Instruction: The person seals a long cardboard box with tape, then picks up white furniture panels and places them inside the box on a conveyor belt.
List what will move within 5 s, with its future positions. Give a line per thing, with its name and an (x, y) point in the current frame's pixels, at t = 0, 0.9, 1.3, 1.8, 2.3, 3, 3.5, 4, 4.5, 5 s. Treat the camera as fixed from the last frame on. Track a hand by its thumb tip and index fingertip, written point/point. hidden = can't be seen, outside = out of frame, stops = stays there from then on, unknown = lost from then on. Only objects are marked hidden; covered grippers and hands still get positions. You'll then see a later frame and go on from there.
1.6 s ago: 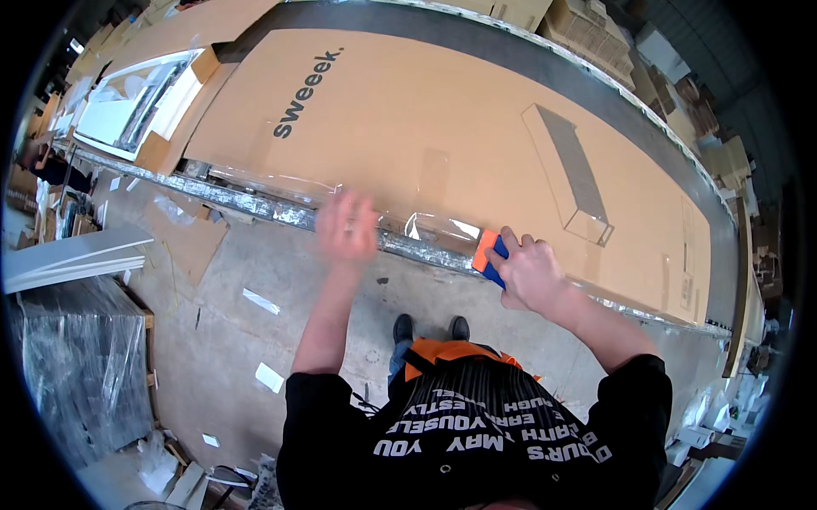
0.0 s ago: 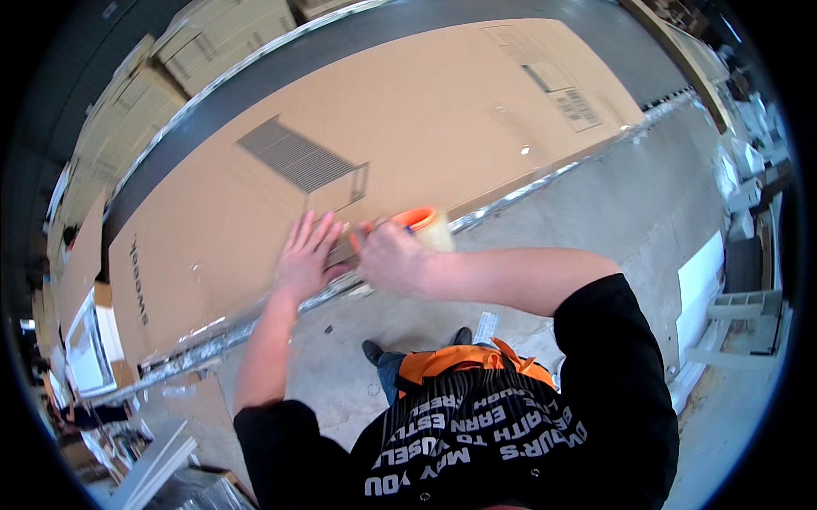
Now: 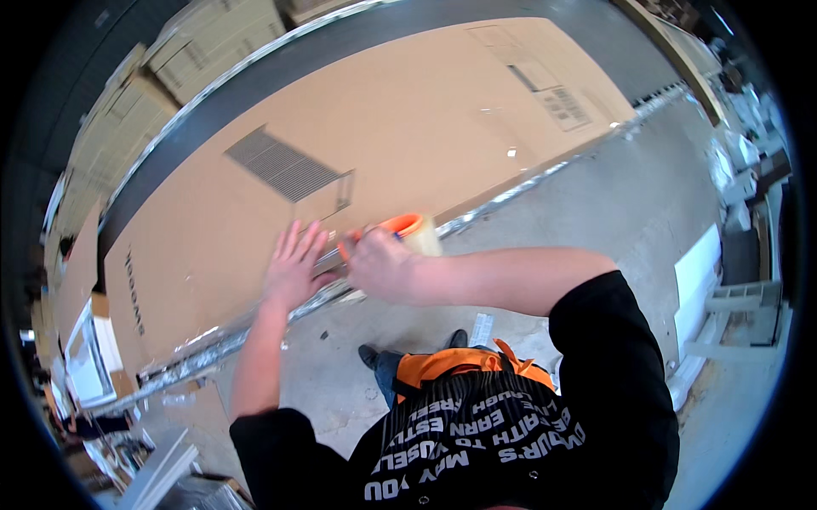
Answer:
long brown cardboard box: (334, 166) (334, 166) (334, 166) (334, 166) (334, 166) (334, 166) (334, 166) (334, 166) (334, 166) (419, 137)
blue and orange tape dispenser with tape roll: (398, 238) (536, 202) (563, 197) (591, 164) (591, 148) (655, 181) (645, 195) (598, 116) (439, 300) (439, 300)
left hand: (335, 279)/(323, 234) (454, 229)/(443, 179) (530, 193)/(520, 152) (572, 163)/(564, 127) (601, 134)/(593, 108) (528, 160)/(500, 199) (469, 191)/(446, 210) (545, 160)/(514, 192) (482, 164)/(465, 217) (478, 173)/(455, 224)
right hand: (390, 275)/(382, 259) (578, 187)/(554, 170) (601, 162)/(589, 150) (644, 143)/(627, 129) (625, 141)/(622, 131) (670, 167)/(656, 160) (671, 174)/(657, 162) (640, 102)/(622, 80) (567, 74)/(563, 68) (524, 32)/(521, 26)

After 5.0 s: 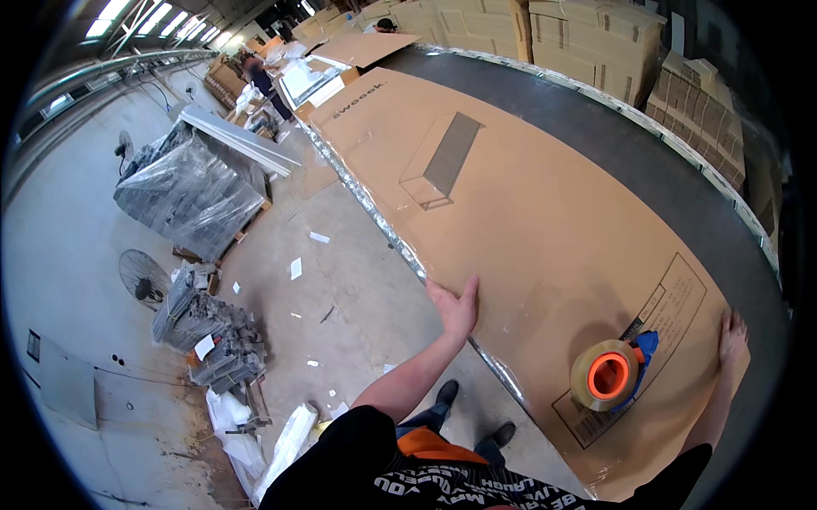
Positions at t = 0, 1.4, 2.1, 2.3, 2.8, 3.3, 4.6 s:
long brown cardboard box: (511, 223) (466, 286) (426, 344) (423, 345) (403, 273) (412, 173) (409, 164)
left hand: (478, 278)/(434, 272) (409, 469)/(391, 431) (333, 468)/(319, 453) (307, 465)/(302, 451) (284, 394)/(289, 385) (310, 260)/(314, 256) (364, 316)/(369, 293)
right hand: (729, 318)/(739, 314) (625, 476)/(641, 475) outside outside (440, 503)/(466, 492) (423, 361)/(453, 359) (430, 378)/(445, 357)

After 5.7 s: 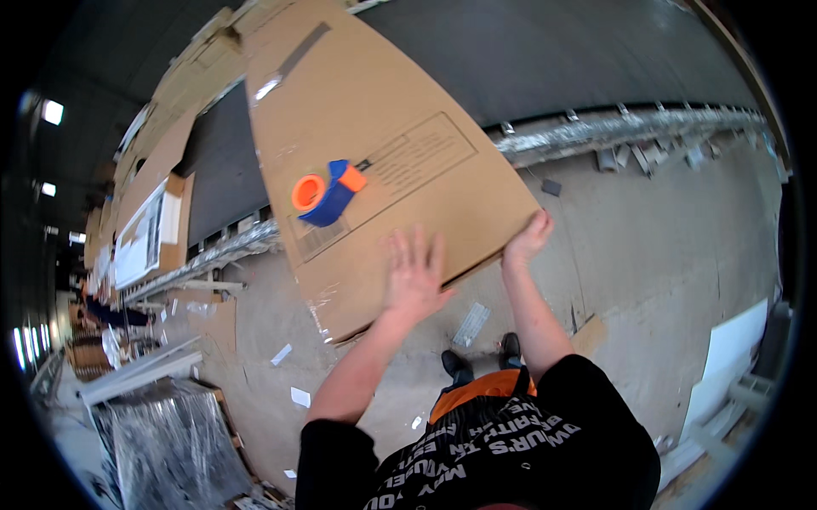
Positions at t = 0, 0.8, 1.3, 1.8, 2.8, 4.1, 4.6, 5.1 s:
long brown cardboard box: (351, 134) (364, 130) (393, 117) stops
blue and orange tape dispenser with tape roll: (322, 195) (376, 178) (538, 231) (557, 271) (583, 280) (585, 128) (591, 344) (435, 318)
left hand: (448, 292)/(431, 239) (473, 271)/(467, 227) (472, 272)/(464, 219) (473, 273)/(463, 218) (485, 260)/(480, 207) (505, 270)/(496, 219) (430, 314)/(404, 259) (437, 316)/(408, 264)
right hand: (540, 212)/(544, 210) (378, 170)/(388, 160) (534, 205)/(530, 184) (555, 267)/(555, 255) (580, 284)/(602, 264) (584, 131)/(607, 108) (598, 342)/(621, 306) (448, 291)/(453, 273)

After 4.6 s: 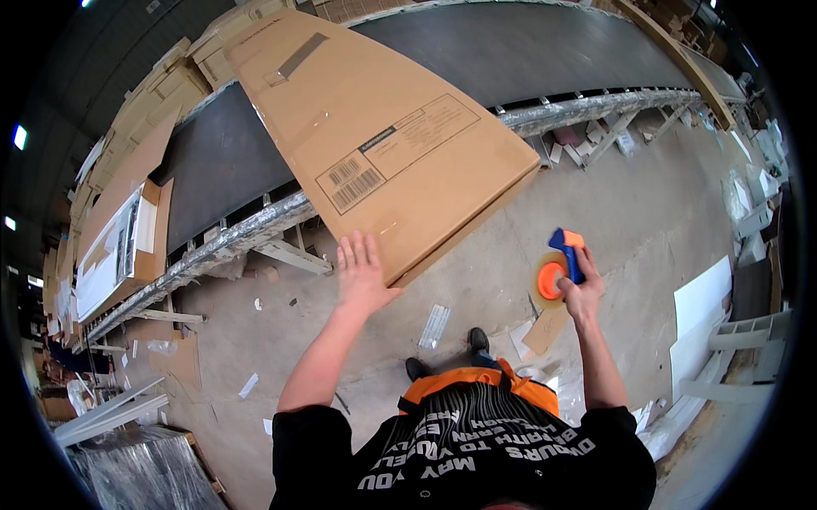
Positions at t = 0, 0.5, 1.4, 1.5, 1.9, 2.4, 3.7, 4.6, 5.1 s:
blue and orange tape dispenser with tape roll: (558, 270) (426, 250) (532, 263) (561, 223) (576, 195) (522, 232) (367, 301) (466, 332) (478, 343)
left hand: (403, 285)/(374, 233) (410, 286)/(378, 238) (393, 301)/(366, 251) (391, 305)/(365, 255) (391, 312)/(360, 261) (552, 200)/(557, 186) (425, 268)/(470, 258) (446, 275)/(493, 251) (486, 308)/(500, 299)
right hand: (564, 277)/(575, 242) (422, 240)/(422, 230) (544, 267)/(530, 244) (571, 226)/(556, 209) (585, 193)/(567, 187) (532, 233)/(527, 210) (375, 306)/(381, 280) (474, 348)/(476, 318) (490, 363)/(491, 322)

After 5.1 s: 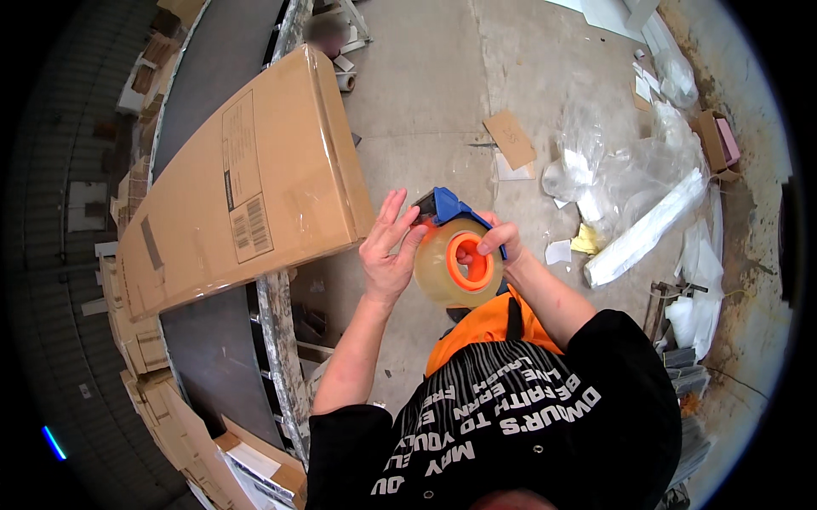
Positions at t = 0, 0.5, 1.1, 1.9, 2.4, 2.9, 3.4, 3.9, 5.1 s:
blue and orange tape dispenser with tape roll: (458, 252) (472, 272) (480, 286) (454, 182) (402, 219) (344, 259) (411, 243) (396, 240) (479, 41)
left hand: (422, 229)/(417, 210) (426, 228)/(421, 229) (415, 214)/(417, 212) (358, 237)/(319, 168) (363, 240)/(312, 162) (346, 214)/(335, 161) (354, 149)/(349, 141) (366, 133)/(379, 107) (331, 21)/(318, 21)
right hand: (487, 250)/(443, 227) (504, 270)/(454, 248) (509, 277)/(463, 255) (478, 182)/(448, 165) (418, 216)/(392, 192) (351, 269)/(343, 254) (422, 242)/(408, 218) (401, 241)/(385, 213) (482, 43)/(481, 27)

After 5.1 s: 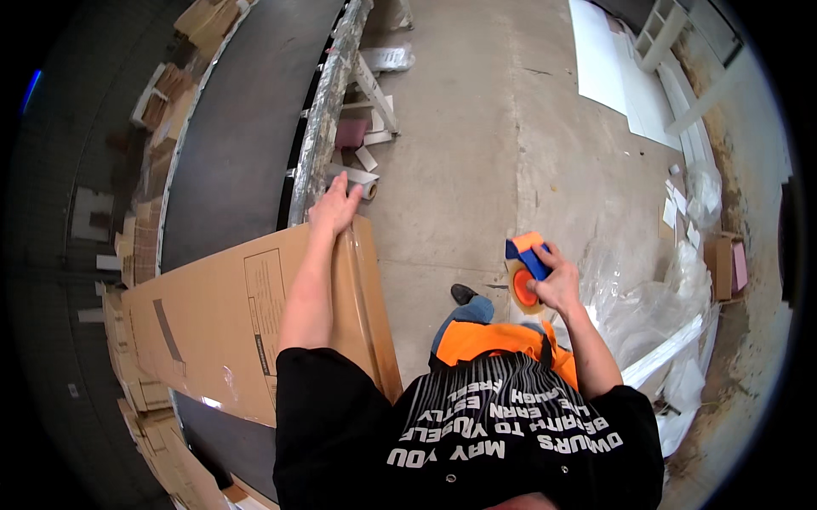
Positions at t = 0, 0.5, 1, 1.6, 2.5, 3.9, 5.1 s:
long brown cardboard box: (223, 325) (223, 325) (223, 325) (223, 325) (222, 292) (174, 271) (171, 294)
blue and orange tape dispenser with tape roll: (527, 273) (421, 230) (432, 261) (475, 259) (358, 101) (230, 198) (226, 279)
left hand: (358, 192)/(341, 176) (373, 221)/(310, 199) (378, 227)/(308, 221) (365, 218)/(299, 232) (386, 365)/(387, 357) (342, 375)/(342, 376) (187, 418)/(195, 417)
right hand: (531, 282)/(535, 247) (418, 187)/(391, 180) (405, 201)/(385, 224) (461, 215)/(425, 223) (339, 77)/(311, 76) (202, 212)/(202, 207) (227, 173)/(258, 163)

